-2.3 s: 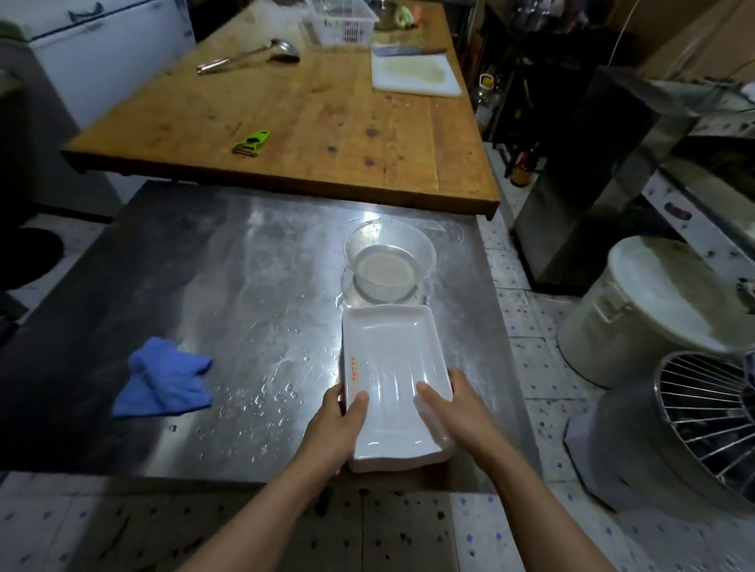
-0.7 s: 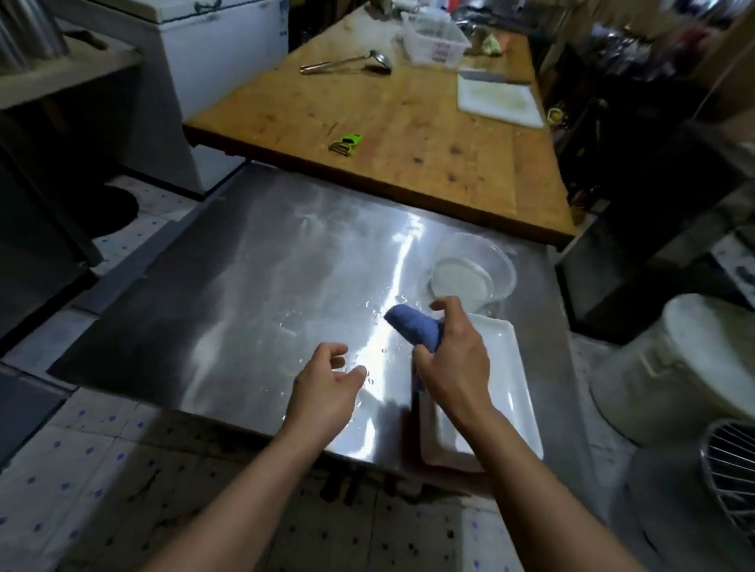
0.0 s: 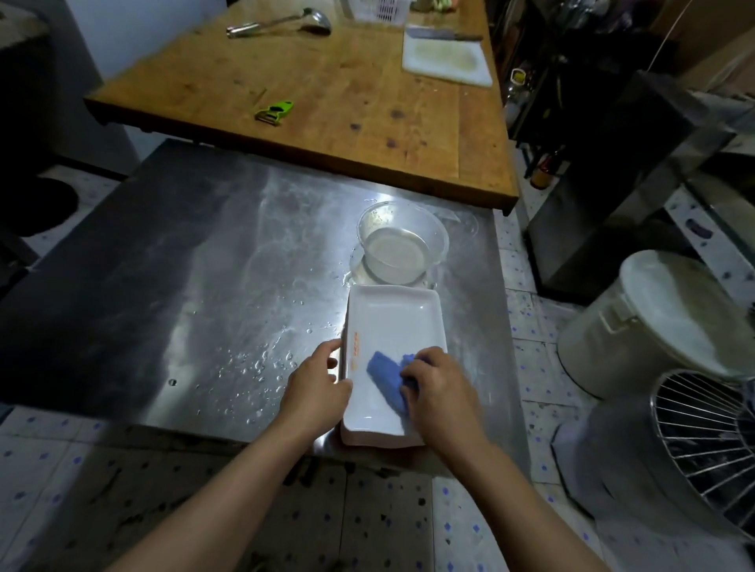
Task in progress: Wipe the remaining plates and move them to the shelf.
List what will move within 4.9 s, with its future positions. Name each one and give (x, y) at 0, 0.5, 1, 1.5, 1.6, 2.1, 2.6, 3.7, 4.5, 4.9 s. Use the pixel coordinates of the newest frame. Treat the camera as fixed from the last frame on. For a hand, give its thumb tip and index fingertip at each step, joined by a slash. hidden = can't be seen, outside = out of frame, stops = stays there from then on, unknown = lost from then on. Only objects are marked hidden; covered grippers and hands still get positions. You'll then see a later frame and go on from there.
stack of white rectangular plates with red rims: (393, 360) (391, 367) (398, 359) (395, 366) (394, 366) (396, 366) (398, 366) (398, 361) (178, 289) outside
blue cloth: (392, 377) (368, 292) (372, 406) (400, 328) (393, 363) (448, 416) (477, 394) (494, 401) hidden hidden
left hand: (346, 379)/(345, 339) (340, 387)/(358, 341) (341, 386)/(363, 341) (343, 381)/(352, 338) (341, 381)/(352, 338) (340, 380)/(349, 343) (341, 379)/(327, 355) (363, 374)/(370, 357) (112, 330)/(121, 297) outside
right hand: (402, 371)/(400, 372) (373, 297)/(373, 291) (380, 407)/(366, 404) (410, 337)/(403, 326) (402, 378)/(391, 361) (473, 416)/(448, 399) (492, 393)/(490, 372) (418, 381)/(415, 360) (247, 294)/(231, 274) outside

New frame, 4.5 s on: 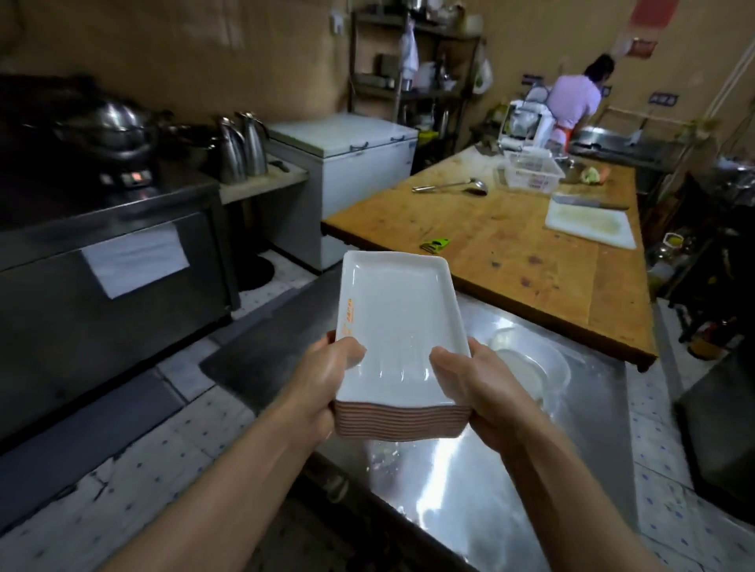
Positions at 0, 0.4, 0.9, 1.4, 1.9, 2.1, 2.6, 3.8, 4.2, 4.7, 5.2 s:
stack of white rectangular plates with red rims: (399, 342) (180, 284) (60, 226) (132, 165) (195, 143) (227, 140) (303, 124) (402, 108) (419, 106) (434, 99) (450, 96)
left hand: (362, 354)/(374, 338) (137, 294)/(157, 281) (22, 233)/(43, 227) (112, 165)/(122, 164) (181, 141)/(190, 142) (216, 138)/(223, 138) (294, 121)/(299, 122) (396, 105)/(399, 105) (414, 104)/(417, 103) (430, 96)/(432, 96) (447, 95)/(448, 94)
right hand: (431, 356)/(422, 343) (202, 292)/(217, 283) (74, 227)/(102, 225) (147, 166)/(161, 165) (201, 144)/(218, 146) (234, 139)/(249, 142) (309, 125)/(318, 127) (407, 109)/(412, 110) (424, 107)/(428, 108) (438, 100)/(441, 102) (455, 98)/(455, 97)

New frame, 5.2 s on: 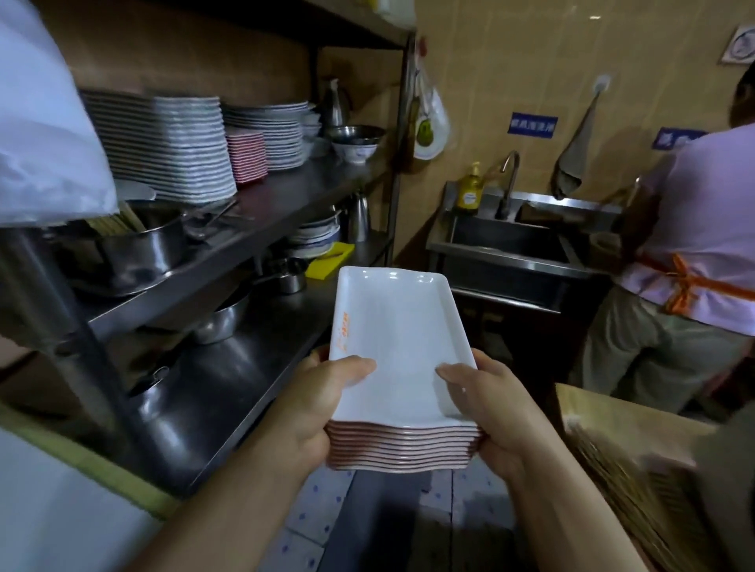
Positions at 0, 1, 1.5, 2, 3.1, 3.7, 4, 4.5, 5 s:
stack of white rectangular plates with red rims: (400, 362) (355, 175) (328, 135) (281, 113) (269, 111) (273, 110) (266, 112) (250, 112) (242, 114)
left hand: (374, 363)/(381, 347) (343, 177)/(342, 176) (321, 134)/(320, 130) (272, 109)/(275, 109) (250, 111)/(257, 118) (284, 137)/(258, 83) (268, 140)/(255, 99) (256, 147)/(238, 107) (248, 134)/(231, 101)
right hand: (436, 367)/(429, 349) (371, 172)/(364, 171) (337, 133)/(334, 132) (289, 109)/(286, 107) (293, 143)/(283, 85) (284, 135)/(273, 97) (279, 134)/(268, 96) (264, 134)/(255, 98) (256, 128)/(244, 101)

